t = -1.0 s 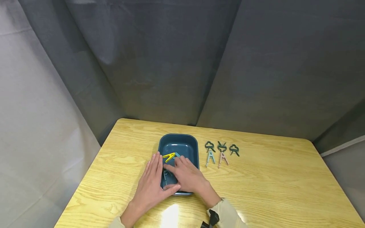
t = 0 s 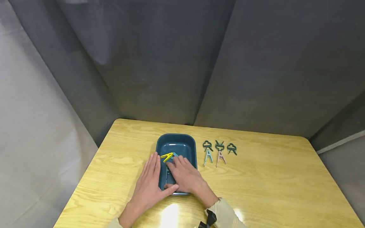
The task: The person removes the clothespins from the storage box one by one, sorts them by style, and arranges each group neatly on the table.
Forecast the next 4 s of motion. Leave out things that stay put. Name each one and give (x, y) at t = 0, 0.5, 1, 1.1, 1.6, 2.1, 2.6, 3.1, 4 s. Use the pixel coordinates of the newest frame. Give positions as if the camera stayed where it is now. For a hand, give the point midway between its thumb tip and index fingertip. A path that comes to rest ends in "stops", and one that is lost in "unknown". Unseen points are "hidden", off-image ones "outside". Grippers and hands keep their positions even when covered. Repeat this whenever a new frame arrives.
dark gray-green clothespin: (168, 173) (167, 173) (168, 173) (168, 173) (169, 173) (170, 173) (170, 173) (173, 172) (189, 167)
right hand: (171, 173) (171, 172) (171, 172) (171, 172) (173, 173) (175, 174) (173, 175) (175, 174) (191, 167)

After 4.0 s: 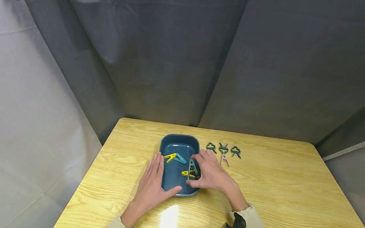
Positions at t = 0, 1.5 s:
dark gray-green clothespin: (192, 168) (222, 160)
right hand: (194, 168) (224, 160)

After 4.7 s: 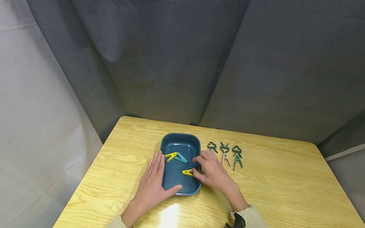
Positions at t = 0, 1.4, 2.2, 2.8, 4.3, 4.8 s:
yellow clothespin: (188, 172) (179, 175) (179, 176) (178, 174) (197, 168) (208, 167)
right hand: (198, 165) (185, 177) (183, 175) (182, 173) (200, 168) (211, 165)

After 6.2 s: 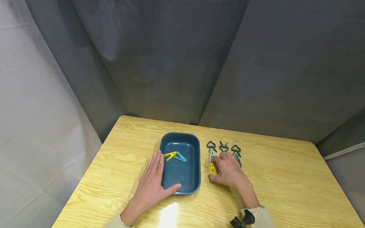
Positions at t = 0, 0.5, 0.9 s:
right hand: (216, 168) (215, 162) (207, 158)

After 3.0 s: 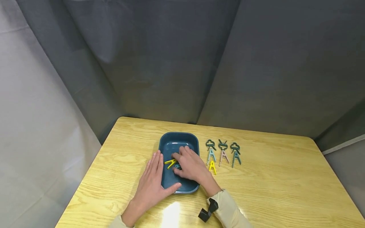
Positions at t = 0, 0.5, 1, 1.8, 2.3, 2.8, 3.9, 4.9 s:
yellow clothespin: (171, 163) (171, 164) (175, 169) stops
right hand: (178, 161) (181, 160) (182, 161) (182, 166) (187, 157) (188, 158) (190, 160) (197, 164)

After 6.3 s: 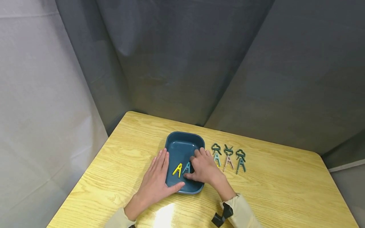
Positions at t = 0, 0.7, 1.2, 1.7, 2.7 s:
turquoise blue clothespin: (187, 168) (187, 169) (188, 169) (196, 169) (216, 172)
right hand: (195, 169) (192, 170) (192, 170) (200, 168) (220, 170)

